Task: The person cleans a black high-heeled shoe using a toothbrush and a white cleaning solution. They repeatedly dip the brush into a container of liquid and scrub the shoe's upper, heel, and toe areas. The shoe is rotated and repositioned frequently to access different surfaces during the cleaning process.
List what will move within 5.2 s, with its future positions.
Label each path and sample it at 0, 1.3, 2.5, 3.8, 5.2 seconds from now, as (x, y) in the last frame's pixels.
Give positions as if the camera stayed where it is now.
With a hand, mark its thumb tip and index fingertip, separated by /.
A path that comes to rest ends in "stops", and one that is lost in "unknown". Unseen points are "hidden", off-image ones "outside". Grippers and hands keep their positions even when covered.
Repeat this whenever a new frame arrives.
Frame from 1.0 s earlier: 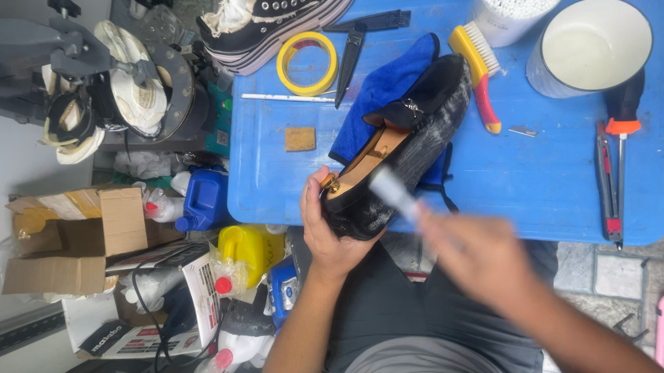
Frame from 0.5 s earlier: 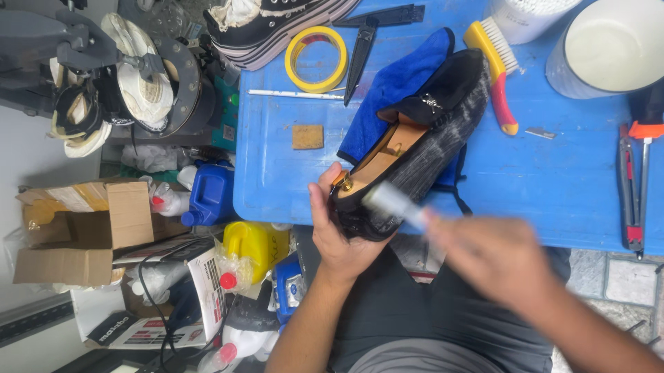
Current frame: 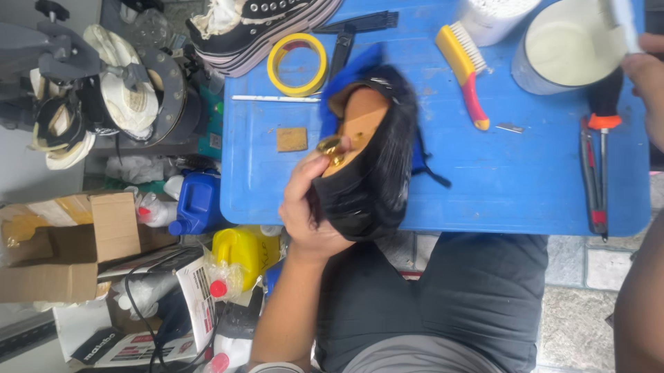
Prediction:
black loafer with wooden shoe tree: (365, 153) (385, 138) (388, 126) (392, 122) (391, 139)
white toothbrush: hidden (477, 163) (583, 56) (485, 175) (480, 184)
blue cloth: (353, 75) (338, 144) stops
left hand: (388, 201)/(330, 157) (433, 166)/(447, 124) (440, 162)/(443, 102) (449, 166)/(447, 104) (443, 184)/(427, 132)

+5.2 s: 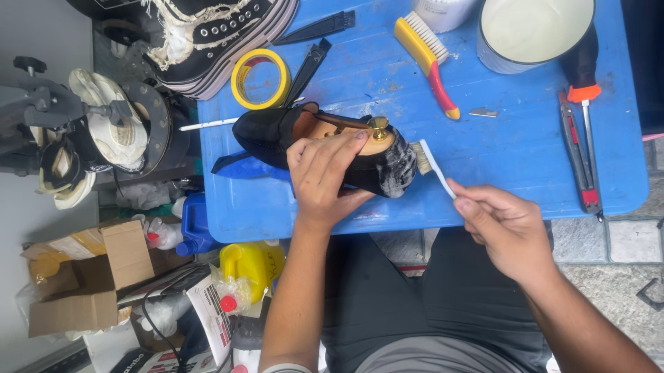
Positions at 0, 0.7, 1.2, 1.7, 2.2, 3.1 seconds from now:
white toothbrush: (439, 173) (439, 190) (432, 179) (415, 168) (394, 150) (441, 154)
left hand: (390, 183)/(360, 135) (387, 176)/(364, 134) (385, 186)/(357, 142) (380, 191)/(345, 161) (386, 189)/(350, 162) (391, 174)/(377, 127)
right hand: (461, 201)/(448, 183) (456, 229)/(450, 203) (450, 209)/(449, 184) (443, 198)/(434, 177) (434, 179)/(421, 162) (452, 193)/(449, 168)

